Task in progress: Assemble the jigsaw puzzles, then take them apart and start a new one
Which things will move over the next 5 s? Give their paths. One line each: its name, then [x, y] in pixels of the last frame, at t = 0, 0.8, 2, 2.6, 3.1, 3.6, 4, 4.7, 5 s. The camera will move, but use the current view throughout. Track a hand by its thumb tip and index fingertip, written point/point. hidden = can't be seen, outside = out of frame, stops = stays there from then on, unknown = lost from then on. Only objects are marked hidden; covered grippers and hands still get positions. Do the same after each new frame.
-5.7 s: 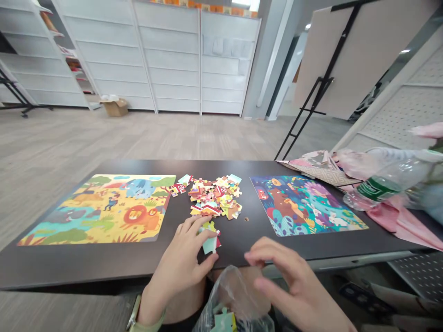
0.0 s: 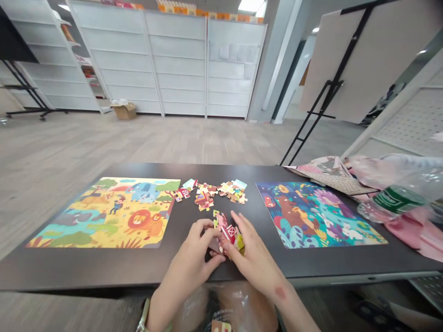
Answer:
handful of red and brown puzzle pieces: [228, 234] [254, 227] [243, 239] [210, 319] hidden hidden hidden hidden hidden
pile of colorful loose puzzle pieces: [209, 193] [209, 193] [209, 193] [209, 193] [209, 193] [227, 202] [227, 202] [220, 204] [222, 197]
left hand: [217, 254]/[224, 239] [200, 232]/[200, 214] [231, 247]/[238, 237] [198, 291]/[221, 246] [201, 260]/[217, 223] [219, 216]/[223, 190] [218, 219]/[216, 182] [219, 219]/[220, 191] [211, 210]/[214, 190]
right hand: [227, 241]/[229, 213] [254, 225]/[257, 210] [249, 238]/[248, 221] [210, 325]/[203, 302] [232, 239]/[222, 219] [242, 215]/[236, 190] [250, 194]/[245, 190] [227, 205]/[219, 191] [230, 195]/[221, 181]

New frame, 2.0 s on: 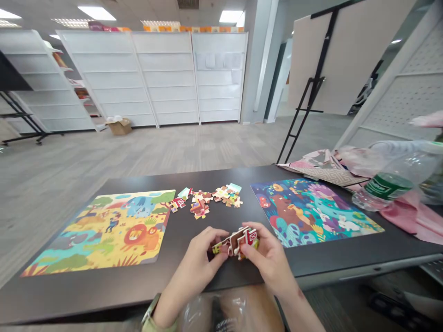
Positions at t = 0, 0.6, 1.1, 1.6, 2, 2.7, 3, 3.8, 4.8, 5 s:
handful of red and brown puzzle pieces: [237, 243] [205, 329] hidden hidden hidden hidden hidden hidden hidden hidden
pile of colorful loose puzzle pieces: [204, 200] [204, 200] [204, 200] [221, 206] [221, 207] [215, 210] [216, 202] [221, 207] [223, 211] [221, 209]
left hand: [227, 252]/[232, 241] [197, 301]/[216, 252] [198, 269]/[211, 230] [214, 222]/[217, 195] [214, 225]/[209, 188] [215, 225]/[213, 196] [206, 217]/[207, 196] [197, 223]/[199, 205] [210, 219]/[211, 207] [209, 199]/[211, 197]
right hand: [242, 241]/[241, 224] outside/[200, 312] [227, 244]/[215, 224] [237, 218]/[230, 193] [244, 196]/[238, 192] [222, 209]/[213, 196] [223, 199]/[214, 186] [227, 204]/[224, 194] [234, 219]/[234, 200] [222, 215]/[228, 196]

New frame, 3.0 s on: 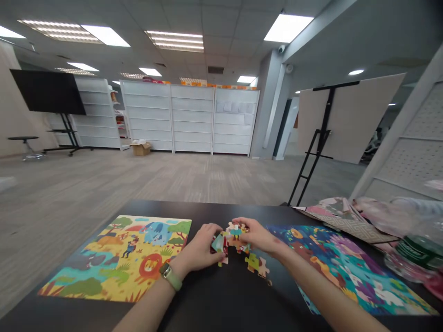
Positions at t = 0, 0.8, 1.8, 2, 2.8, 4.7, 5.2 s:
pile of colorful loose puzzle pieces: [234, 242] [240, 248] [245, 253] [243, 250] [243, 272] hidden hidden
dark blue forest animal jigsaw puzzle: [343, 270] [343, 270] [343, 270] [343, 270] [343, 270] [277, 275] [261, 278]
left hand: [223, 257]/[225, 233] [213, 263]/[215, 241] [229, 261]/[230, 247] [231, 238]/[231, 235] [226, 244]/[230, 238] unknown
right hand: [241, 239]/[231, 223] [247, 246]/[243, 234] [257, 266]/[256, 242] [244, 258]/[249, 237] [237, 270]/[238, 246] [244, 329]/[241, 286] [320, 301]/[313, 296]

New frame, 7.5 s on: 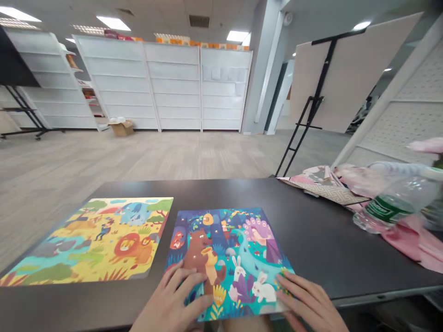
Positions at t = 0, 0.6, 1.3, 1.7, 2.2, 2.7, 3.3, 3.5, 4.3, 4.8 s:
dark blue forest animal jigsaw puzzle: [227, 258] [226, 249] [224, 240] [223, 234] [223, 237] [225, 234] [222, 232] stops
left hand: [201, 321]/[211, 296] [198, 258]/[208, 245] [190, 298]/[207, 292] [194, 279]/[210, 261] [192, 263]/[201, 249] [214, 263]/[220, 250] [188, 254]/[193, 236] [195, 263]/[204, 247] [202, 288]/[217, 258] [206, 287]/[216, 255]
right hand: [285, 309]/[275, 294] [263, 248]/[258, 232] [245, 269]/[236, 269] [253, 252]/[243, 247] [255, 261]/[237, 256] [246, 271]/[232, 257] [249, 247]/[242, 231] [262, 245]/[259, 228] [255, 233]/[255, 224] [255, 283]/[247, 256]

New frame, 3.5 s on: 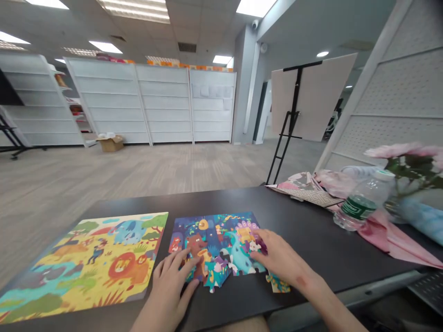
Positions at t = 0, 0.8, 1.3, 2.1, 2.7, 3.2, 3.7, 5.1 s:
handful of teal and blue puzzle pieces: hidden hidden [213, 275] [220, 268] [216, 268] [206, 268] [213, 259] [205, 257]
left hand: [192, 277]/[201, 260] [200, 301]/[214, 268] [204, 299]/[213, 265] [217, 288]/[213, 245] [207, 273]/[205, 248] [192, 261]/[194, 257] [199, 261]/[204, 249] [205, 254]/[198, 234]
right hand: [255, 251]/[251, 235] [248, 240]/[248, 231] [250, 288]/[241, 263] [224, 290]/[219, 261] [222, 289]/[221, 270] [210, 289]/[212, 265] [214, 262]/[213, 237] [213, 267]/[206, 241]

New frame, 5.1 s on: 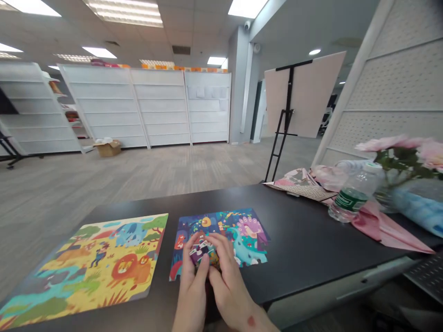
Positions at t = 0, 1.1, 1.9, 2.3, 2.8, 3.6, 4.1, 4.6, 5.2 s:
dark blue forest animal jigsaw puzzle: [220, 238] [223, 252] [220, 245] [220, 244] [221, 252] [220, 239] [220, 239] [220, 233] [220, 233]
handful of teal and blue puzzle pieces: [204, 253] hidden [213, 265] [212, 266] [210, 262] [207, 256] [202, 264] [199, 279] [205, 272]
right hand: [212, 262]/[205, 238] [253, 306]/[244, 295] [252, 235]/[245, 236] [257, 264]/[252, 272] [265, 278]/[246, 272] [259, 227]/[253, 227] [248, 236]/[239, 233] [207, 295]/[196, 277] [215, 266]/[204, 250]

